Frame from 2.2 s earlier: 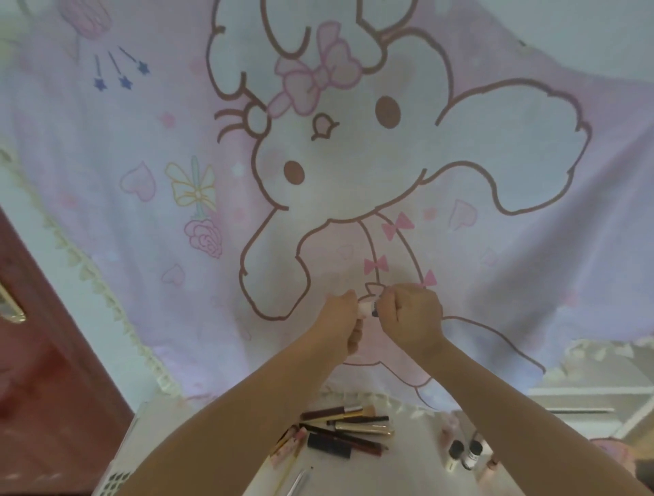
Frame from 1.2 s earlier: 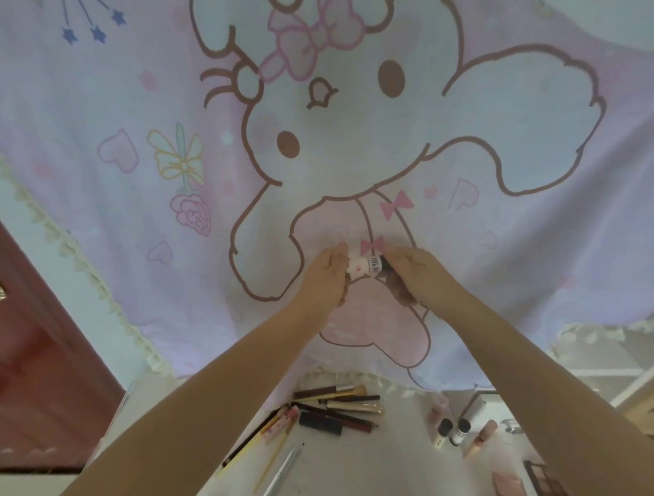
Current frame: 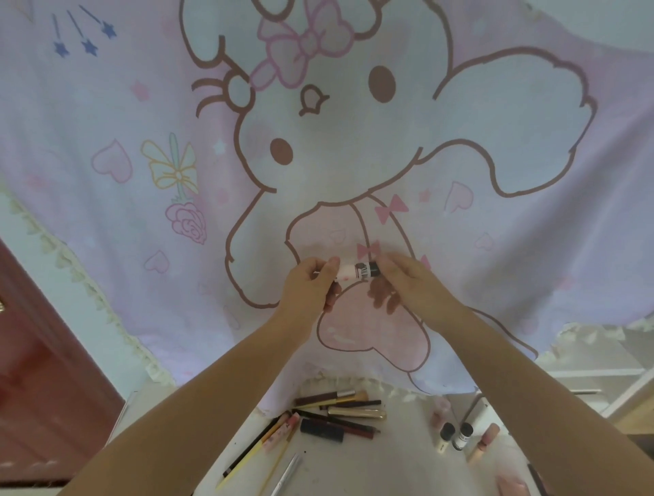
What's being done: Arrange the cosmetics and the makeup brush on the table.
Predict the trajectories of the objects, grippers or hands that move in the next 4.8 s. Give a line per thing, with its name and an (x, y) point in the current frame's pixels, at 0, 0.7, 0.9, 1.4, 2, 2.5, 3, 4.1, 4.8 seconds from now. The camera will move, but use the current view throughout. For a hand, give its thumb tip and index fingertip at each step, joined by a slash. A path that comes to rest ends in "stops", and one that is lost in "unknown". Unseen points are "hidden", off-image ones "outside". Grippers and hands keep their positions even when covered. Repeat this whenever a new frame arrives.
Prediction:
small pale pink bottle with black cap: (357, 271) (356, 282) (377, 317) (476, 434) (459, 458) (454, 455) (459, 464) stops
slim silver-white cosmetic pen: (286, 476) (286, 476) (286, 476) (286, 476) (286, 476) (286, 476) (290, 466) (337, 395) (376, 398)
left hand: (335, 258)/(339, 275) (337, 267)/(340, 286) (360, 302)/(362, 321) (401, 423)/(398, 429) (367, 486)/(363, 442) (367, 489)/(364, 442) (281, 486)/(275, 470) (328, 398)/(325, 409) (337, 424)/(336, 399)
right hand: (371, 260)/(363, 268) (366, 278)/(360, 269) (389, 319)/(385, 319) (475, 431)/(476, 430) (469, 455)/(462, 445) (462, 447)/(460, 429) (341, 450)/(345, 449) (357, 379)/(353, 377) (375, 399)/(368, 385)

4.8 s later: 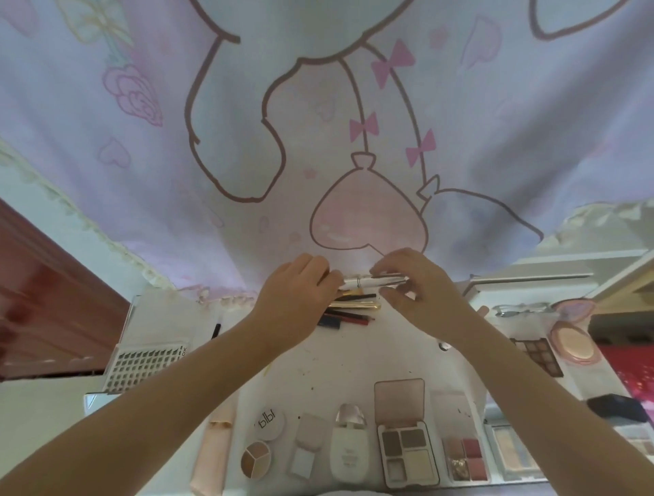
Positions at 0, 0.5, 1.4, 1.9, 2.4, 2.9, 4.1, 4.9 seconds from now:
slim silver-white cosmetic pen: (370, 281) (369, 272) (416, 311) (456, 353) (444, 335) hidden hidden hidden
dark navy rectangular lipstick: (329, 322) (329, 322) (329, 322) (329, 322) (329, 322) (329, 322) (320, 339) (362, 324)
left hand: (332, 311)/(330, 289) (333, 301)/(331, 283) (398, 322)/(386, 313) (367, 355)/(359, 338) (341, 369)/(338, 344) (336, 369)/(337, 344) (307, 341)/(307, 327) (345, 323)/(345, 316)
right hand: (370, 285)/(362, 273) (375, 275)/(378, 253) (436, 310)/(431, 305) (469, 335)/(469, 336) (450, 320)/(439, 318) (438, 328)/(437, 318) (325, 338)/(324, 333) (381, 328)/(372, 315)

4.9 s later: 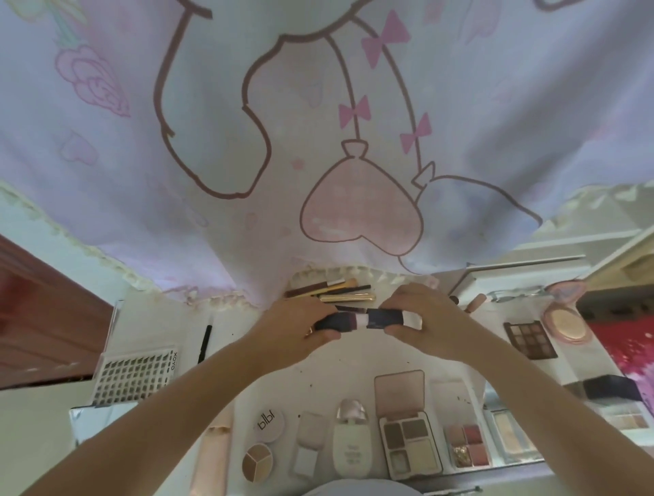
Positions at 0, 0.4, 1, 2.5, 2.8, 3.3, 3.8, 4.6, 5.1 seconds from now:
dark navy rectangular lipstick: (360, 320) (397, 337) (449, 355) (457, 349) (455, 349) (463, 342) stops
red cosmetic pencil: (332, 313) (332, 313) (332, 313) (332, 313) (332, 313) (332, 313) (319, 314) (288, 316) (239, 322)
left hand: (343, 321)/(342, 313) (383, 336)/(389, 331) (428, 345)/(438, 321) (347, 350)/(344, 343) (342, 343)/(343, 333) (297, 329)/(297, 307) (301, 324)/(299, 303) (246, 314)/(248, 324) (212, 327)/(204, 343)
right hand: (381, 325)/(370, 311) (419, 347)/(413, 319) (452, 361)/(449, 333) (465, 342)/(467, 334) (460, 336)/(461, 330) (356, 319)/(354, 312) (344, 319)/(338, 316) (342, 302)/(350, 319) (281, 305)/(285, 305)

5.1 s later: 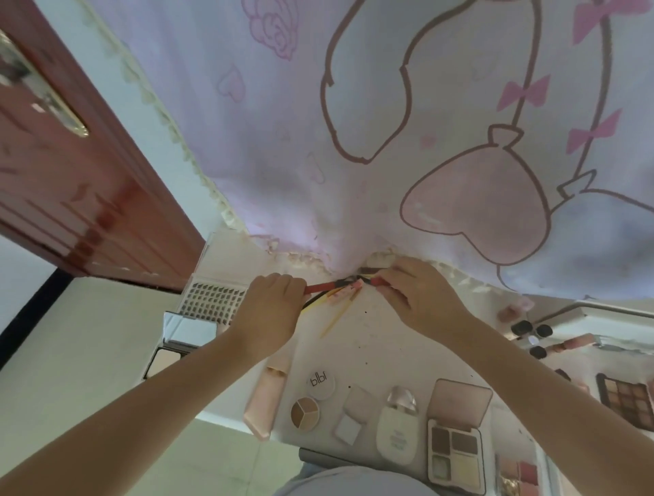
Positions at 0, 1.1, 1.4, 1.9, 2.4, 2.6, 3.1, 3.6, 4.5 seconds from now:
red cosmetic pencil: (335, 284) (287, 295) (286, 298) (288, 291) (281, 308) (276, 318) stops
black eyeliner pencil: (317, 298) (317, 298) (317, 298) (309, 305) (323, 288) (348, 264) (437, 237) (436, 228) (394, 242)
left hand: (307, 282)/(296, 294) (278, 300)/(270, 304) (271, 310)/(269, 312) (281, 307)/(273, 308) (306, 281)/(305, 285) (313, 255)/(313, 262) (414, 221)/(411, 224) (384, 213)/(378, 221) (359, 236)/(354, 243)
right hand: (376, 280)/(375, 281) (297, 278)/(294, 284) (293, 283)/(284, 284) (326, 288)/(320, 290) (332, 278)/(329, 278) (376, 259)/(369, 263) (467, 239)/(462, 252) (492, 234)/(486, 247) (425, 237)/(419, 239)

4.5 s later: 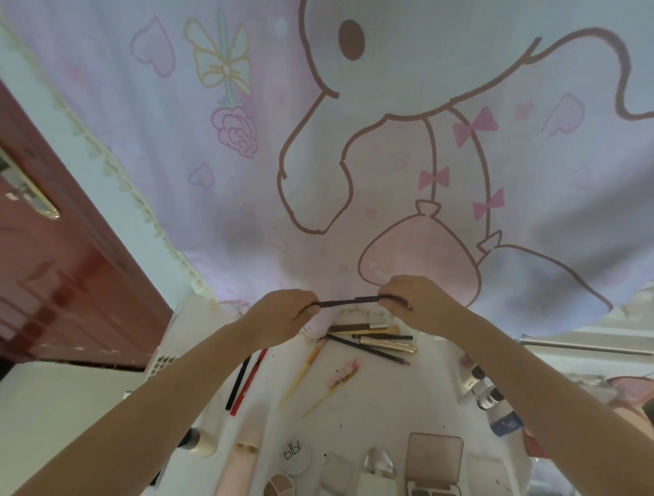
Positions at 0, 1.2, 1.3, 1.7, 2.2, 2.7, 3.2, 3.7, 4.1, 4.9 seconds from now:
black eyeliner pencil: (350, 301) (271, 358) (273, 370) stops
pink lip gloss tube: (343, 373) (343, 373) (347, 368) (361, 343) (387, 301) (387, 263) (452, 293) (478, 347) (472, 422) (487, 427)
left hand: (319, 298)/(316, 304) (255, 385)/(255, 387) (259, 382)/(256, 380) (276, 376)/(269, 367) (376, 300)/(373, 295) (377, 257)/(384, 276) (423, 285)/(432, 301) (470, 350)/(461, 357) (469, 421)/(464, 419) (433, 393)/(434, 396)
right hand: (377, 294)/(373, 296) (290, 346)/(283, 340) (302, 353)/(296, 346) (330, 373)/(321, 371) (398, 293)/(401, 304) (598, 257)/(610, 263) (496, 283)/(499, 294) (503, 345)/(508, 345) (490, 414)/(488, 413) (492, 411)/(494, 408)

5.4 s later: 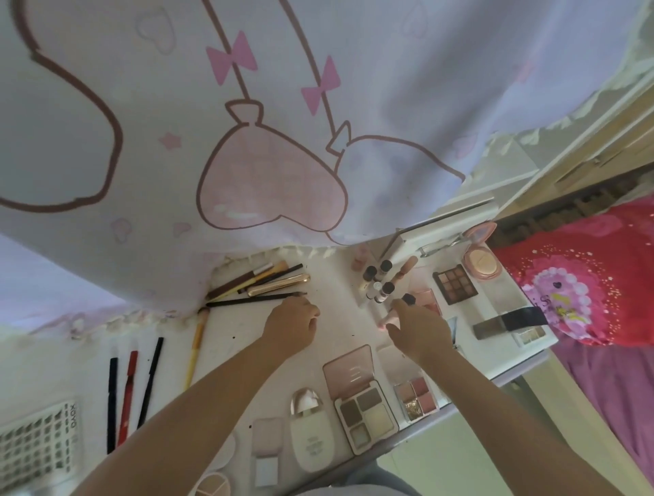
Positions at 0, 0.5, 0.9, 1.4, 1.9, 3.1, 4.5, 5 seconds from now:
long black sharpened eyebrow pencil: (255, 299) (255, 299) (255, 299) (238, 301) (248, 311) (198, 330) (144, 392) (157, 385)
thin gold makeup brush: (245, 350) (251, 345) (247, 351) (216, 329) hidden hidden hidden hidden
makeup brush with tapered yellow handle: (195, 350) (195, 350) (195, 350) (194, 327) (192, 333) (200, 367) stops
left hand: (314, 310)/(319, 303) (236, 353)/(238, 332) (220, 368)/(219, 359) (195, 366)/(188, 351) (201, 343)/(187, 333) (148, 345)/(162, 350) (111, 428)/(119, 439) (129, 426)/(144, 426)
right hand: (386, 315)/(388, 299) (296, 332)/(298, 318) (288, 308)/(282, 302) (273, 304)/(267, 294) (283, 309)/(275, 305) (234, 315)/(256, 317) (185, 338)/(177, 339) (187, 338)/(182, 343)

